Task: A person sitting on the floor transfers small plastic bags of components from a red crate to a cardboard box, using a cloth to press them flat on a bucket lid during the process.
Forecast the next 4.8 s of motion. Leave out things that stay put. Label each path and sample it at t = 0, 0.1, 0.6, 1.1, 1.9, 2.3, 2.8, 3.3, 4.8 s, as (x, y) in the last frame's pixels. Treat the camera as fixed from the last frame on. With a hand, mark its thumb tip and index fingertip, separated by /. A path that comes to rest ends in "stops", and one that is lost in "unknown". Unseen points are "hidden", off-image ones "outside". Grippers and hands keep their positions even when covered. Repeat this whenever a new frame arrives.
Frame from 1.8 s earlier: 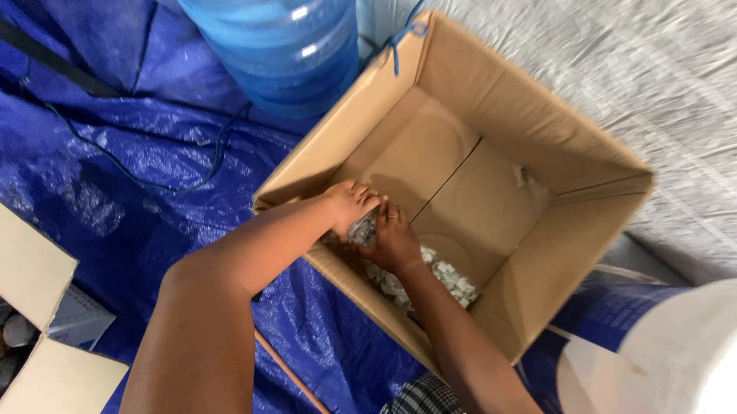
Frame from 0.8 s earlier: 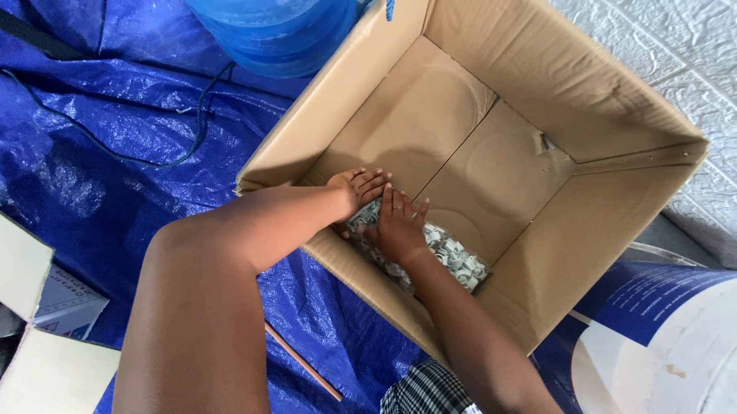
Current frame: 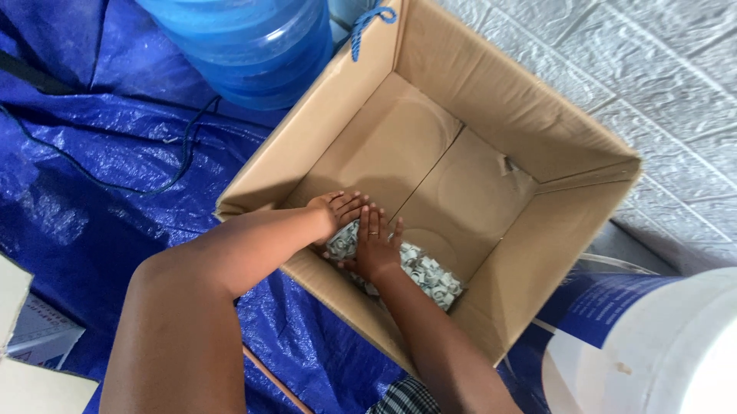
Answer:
left hand: (327, 241)/(364, 208) (331, 238)/(364, 207) (350, 265)/(375, 204) outside/(666, 397) outside outside outside outside outside
right hand: (343, 264)/(366, 210) (343, 264)/(365, 209) (352, 273)/(383, 215) outside outside outside outside outside outside

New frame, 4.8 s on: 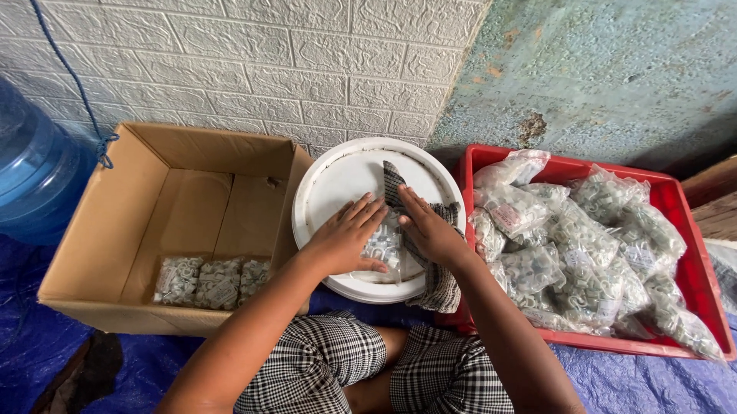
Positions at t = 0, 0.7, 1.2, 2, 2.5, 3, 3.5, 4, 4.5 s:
clear bag of small grey clips: (381, 245) (382, 239) (379, 239) (379, 236) stops
black and white checked cloth: (428, 247) (440, 259) (415, 250) (413, 253) (411, 254) (405, 253) (408, 256) stops
left hand: (387, 274)/(383, 210) (388, 272)/(384, 209) (380, 268)/(371, 205) (379, 262)/(378, 201) (373, 258)/(376, 203) (370, 267)/(375, 209) (382, 265)/(380, 202) (378, 265)/(376, 198) (379, 258)/(374, 200)
right hand: (400, 217)/(399, 188) (439, 210)/(431, 192) (365, 259)/(389, 215) (357, 289)/(393, 230) (361, 287)/(388, 224) (357, 267)/(388, 212) (367, 247)/(390, 201) (370, 244)/(393, 202) (353, 256)/(387, 205)

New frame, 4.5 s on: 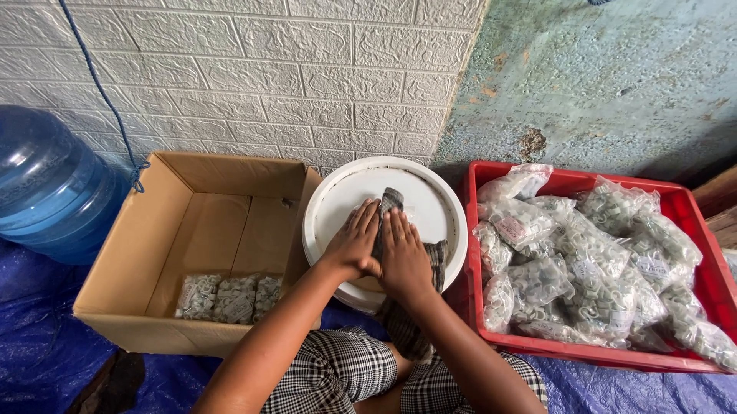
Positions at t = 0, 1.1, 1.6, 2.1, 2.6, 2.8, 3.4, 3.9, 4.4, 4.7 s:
black and white checked cloth: (412, 267) (418, 264) (416, 261) (414, 259) (414, 264) (415, 272) (419, 278) (415, 281) (419, 277) (421, 269)
left hand: (382, 267)/(376, 212) (375, 263)/(377, 207) (367, 246)/(379, 196) (371, 259)/(378, 200) (380, 268)/(380, 206) (386, 261)/(375, 212) (394, 230)/(383, 209) (392, 257)/(372, 201) (387, 256)/(370, 196) (397, 258)/(374, 196)
right hand: (355, 265)/(387, 216) (358, 302)/(385, 238) (358, 294)/(384, 233) (358, 283)/(385, 228) (364, 298)/(379, 236) (364, 291)/(368, 231) (369, 285)/(356, 274) (388, 241)/(382, 220) (381, 219)/(367, 212) (401, 219)/(389, 198)

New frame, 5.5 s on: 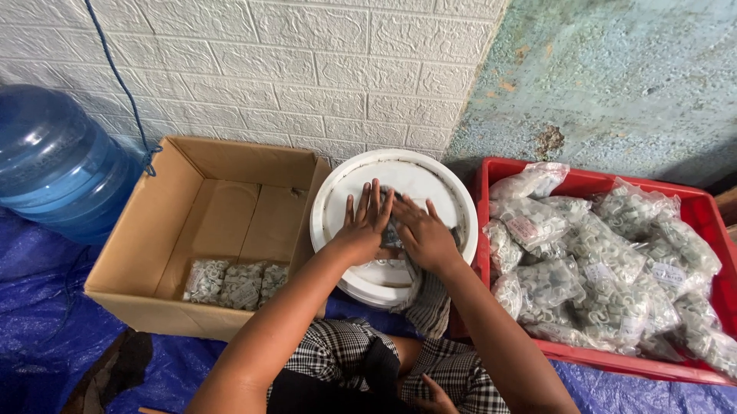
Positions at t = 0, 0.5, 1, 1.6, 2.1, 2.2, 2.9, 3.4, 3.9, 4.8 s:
black and white checked cloth: (426, 270) (431, 271) (422, 263) (422, 266) (433, 265) (436, 263) (448, 265) (454, 270) (438, 267) (451, 267)
left hand: (389, 248)/(392, 186) (393, 251)/(391, 188) (398, 252)/(390, 188) (386, 251)/(394, 194) (402, 255)/(387, 186) (402, 256)/(386, 184) (402, 250)/(399, 193) (390, 211)/(402, 195) (415, 250)/(398, 199) (417, 261)/(398, 193)
right hand: (400, 223)/(387, 204) (395, 219)/(390, 204) (406, 211)/(410, 194) (398, 215)/(401, 195) (393, 204)/(380, 206) (391, 201)/(374, 206) (398, 216)/(407, 194) (370, 302)/(372, 259) (407, 212)/(408, 193) (411, 207)/(413, 191)

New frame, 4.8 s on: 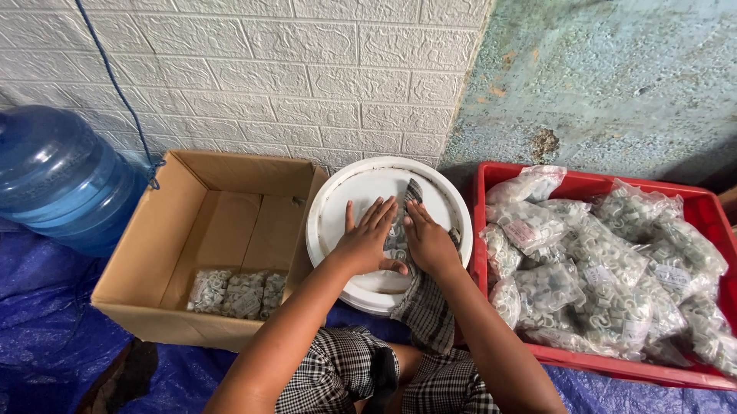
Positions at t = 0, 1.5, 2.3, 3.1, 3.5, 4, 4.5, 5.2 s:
black and white checked cloth: (428, 278) (431, 255) (431, 255) (431, 255) (429, 250) (417, 245) (422, 241) (432, 260)
left hand: (413, 272)/(394, 205) (386, 254)/(383, 218) (378, 258)/(386, 231) (401, 256)/(387, 216) (407, 256)/(392, 215) (399, 262)/(375, 204) (407, 263)/(385, 204) (402, 260)/(388, 202)
right hand: (406, 219)/(409, 203) (389, 254)/(393, 215) (397, 258)/(391, 239) (396, 289)/(387, 237) (408, 248)/(411, 228) (380, 260)/(378, 235) (396, 238)/(384, 212) (387, 246)/(389, 219)

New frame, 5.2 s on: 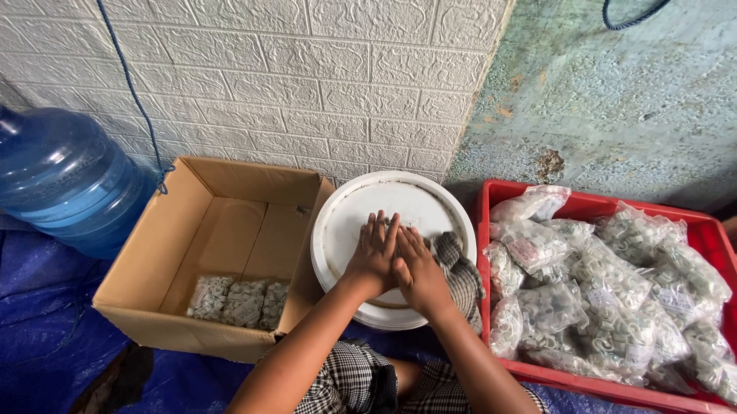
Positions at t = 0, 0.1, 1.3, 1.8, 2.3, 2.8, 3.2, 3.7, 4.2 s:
black and white checked cloth: (453, 274) (452, 280) (434, 271) (434, 265) (440, 261) (437, 255) (441, 263) (443, 283) (446, 288)
left hand: (407, 274)/(395, 215) (400, 260)/(396, 219) (404, 259)/(387, 214) (414, 265)/(384, 213) (418, 271)/(392, 213) (418, 272)/(396, 213) (420, 270)/(393, 214) (421, 268)/(398, 216) (411, 249)/(397, 218)
right hand: (395, 259)/(396, 233) (382, 291)/(395, 248) (407, 257)/(391, 238) (399, 242)/(394, 222) (401, 230)/(395, 217) (394, 241)/(388, 236) (392, 237)/(388, 234) (409, 236)/(405, 219) (408, 246)/(406, 225)

